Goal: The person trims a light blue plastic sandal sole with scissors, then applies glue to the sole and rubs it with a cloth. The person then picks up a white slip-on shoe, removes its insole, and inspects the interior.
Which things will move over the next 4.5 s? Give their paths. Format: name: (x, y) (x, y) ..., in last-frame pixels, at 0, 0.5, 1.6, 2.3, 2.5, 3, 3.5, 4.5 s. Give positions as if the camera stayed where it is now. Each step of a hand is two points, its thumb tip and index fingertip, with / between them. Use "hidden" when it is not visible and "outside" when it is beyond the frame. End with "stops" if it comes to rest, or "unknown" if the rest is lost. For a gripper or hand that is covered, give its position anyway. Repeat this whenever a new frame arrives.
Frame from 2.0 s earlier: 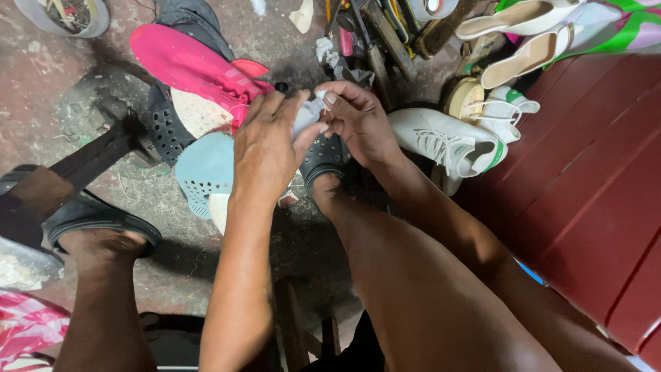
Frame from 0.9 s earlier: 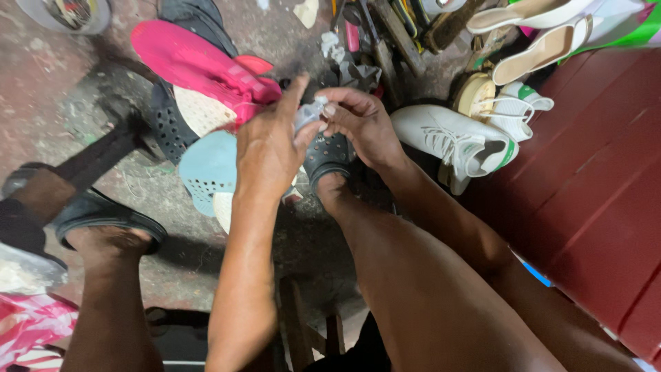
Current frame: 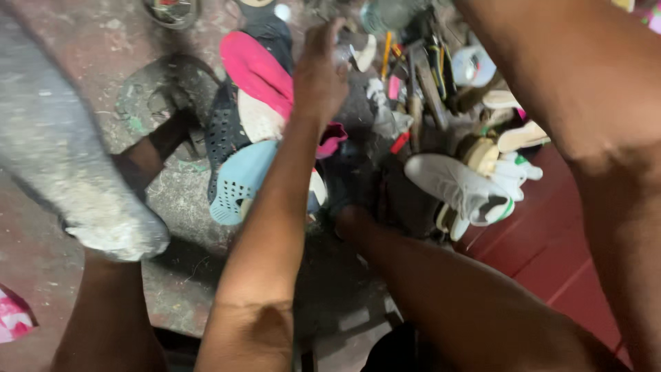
small clear plastic bottle: (341, 46) (326, 39) hidden hidden hidden hidden hidden hidden
left hand: (345, 62)/(339, 16) (331, 75)/(326, 35) (305, 7)/outside unknown
right hand: (319, 208)/(322, 207) (317, 241)/(320, 239) outside outside unknown

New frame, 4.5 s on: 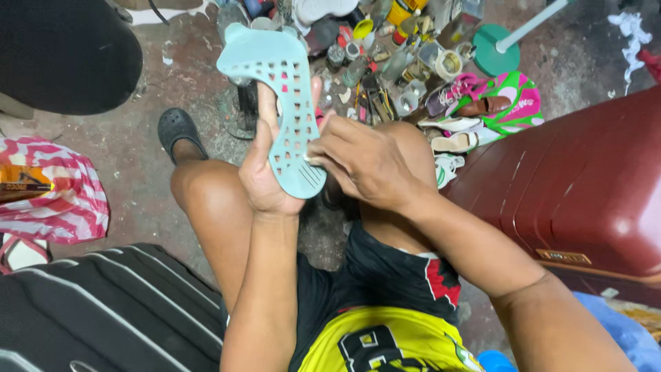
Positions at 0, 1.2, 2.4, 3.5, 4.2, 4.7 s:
light blue perforated sandal piece: (286, 98) (273, 105) (291, 130) (299, 144) (271, 142) (280, 149)
small white cloth wad: (311, 157) (306, 119) (319, 87) (286, 72) (281, 103) (292, 92)
left hand: (260, 124)/(272, 71) (204, 114)/(265, 55) (249, 118)/(291, 94) (269, 125)/(301, 99) (251, 132)/(282, 107) (271, 135)/(305, 110)
right hand: (314, 149)/(316, 138) (308, 124)/(308, 117) (322, 94)/(325, 86) (288, 80)/(291, 73) (295, 117)/(300, 106) (301, 98)/(307, 90)

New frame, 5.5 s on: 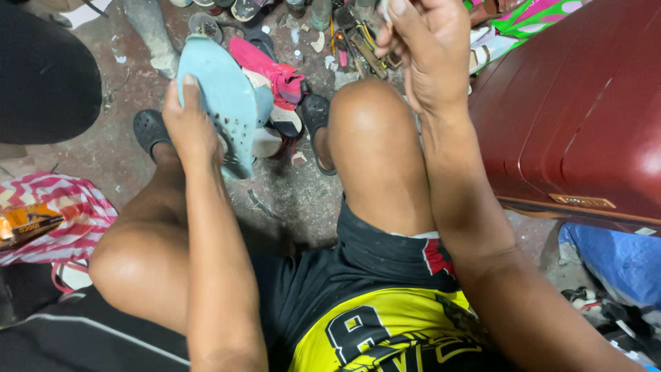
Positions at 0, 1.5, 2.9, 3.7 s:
metal scissors: hidden (393, 152) (214, 65) (349, 25)
left hand: (188, 78)/(196, 75) (288, 94)/(274, 73) (230, 95)/(269, 80) (334, 117)/(315, 77)
right hand: (398, 6)/(391, 10) (394, 170)/(400, 157) (277, 123)/(282, 101) (350, 49)/(341, 54)

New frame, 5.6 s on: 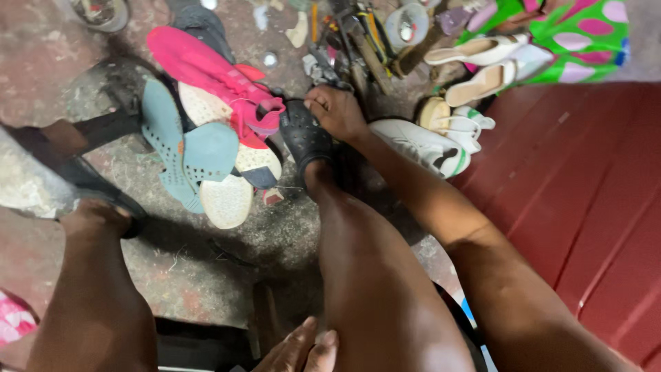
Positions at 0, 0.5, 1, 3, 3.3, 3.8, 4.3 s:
small black bottle cap: hidden (276, 93) (276, 93) (276, 93) (276, 93) (286, 89) (280, 67)
left hand: (323, 352)/(322, 324) (328, 362)/(315, 327) (339, 370)/(324, 333) (319, 323)/(310, 308) (316, 334)/(315, 306) (311, 345)/(313, 318) (307, 347)/(306, 317)

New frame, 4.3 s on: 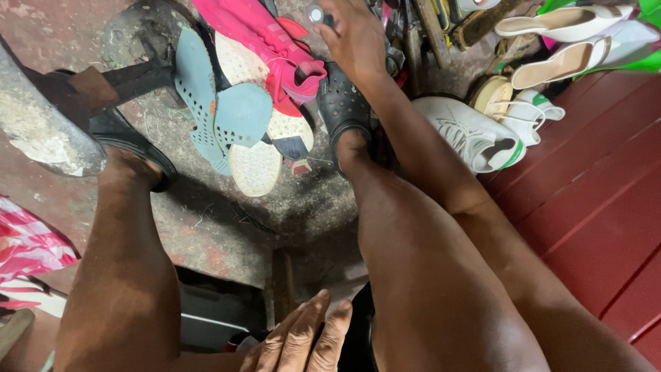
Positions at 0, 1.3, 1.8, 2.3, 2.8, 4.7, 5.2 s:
small clear plastic bottle: (315, 16) (238, 291) (221, 283) (249, 283) (256, 271) hidden hidden
small black bottle cap: (327, 20) hidden (236, 252) (259, 249) hidden hidden hidden
left hand: (325, 333)/(328, 303) (242, 297)/(232, 248) (242, 295)/(229, 246) (254, 288)/(257, 255) (280, 273)/(257, 244) (328, 319)/(296, 264) (330, 327)/(302, 270)
right hand: (318, 32)/(325, 9) (297, 289)/(300, 237) (327, 306)/(302, 233) (301, 283)/(292, 234) (281, 257)/(280, 226) unknown

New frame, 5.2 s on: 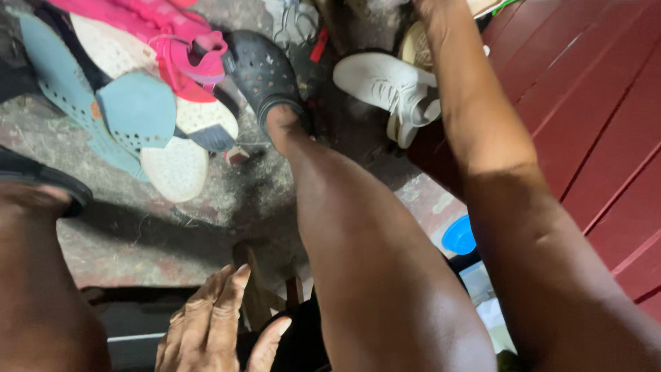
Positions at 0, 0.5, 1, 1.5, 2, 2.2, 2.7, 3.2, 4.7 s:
white pointed slip-on heeled shoe: hidden outside outside (363, 210) (192, 229) (204, 232) (221, 237) (219, 272) outside
left hand: (281, 320)/(239, 271) (283, 337)/(236, 285) outside outside outside outside outside unknown

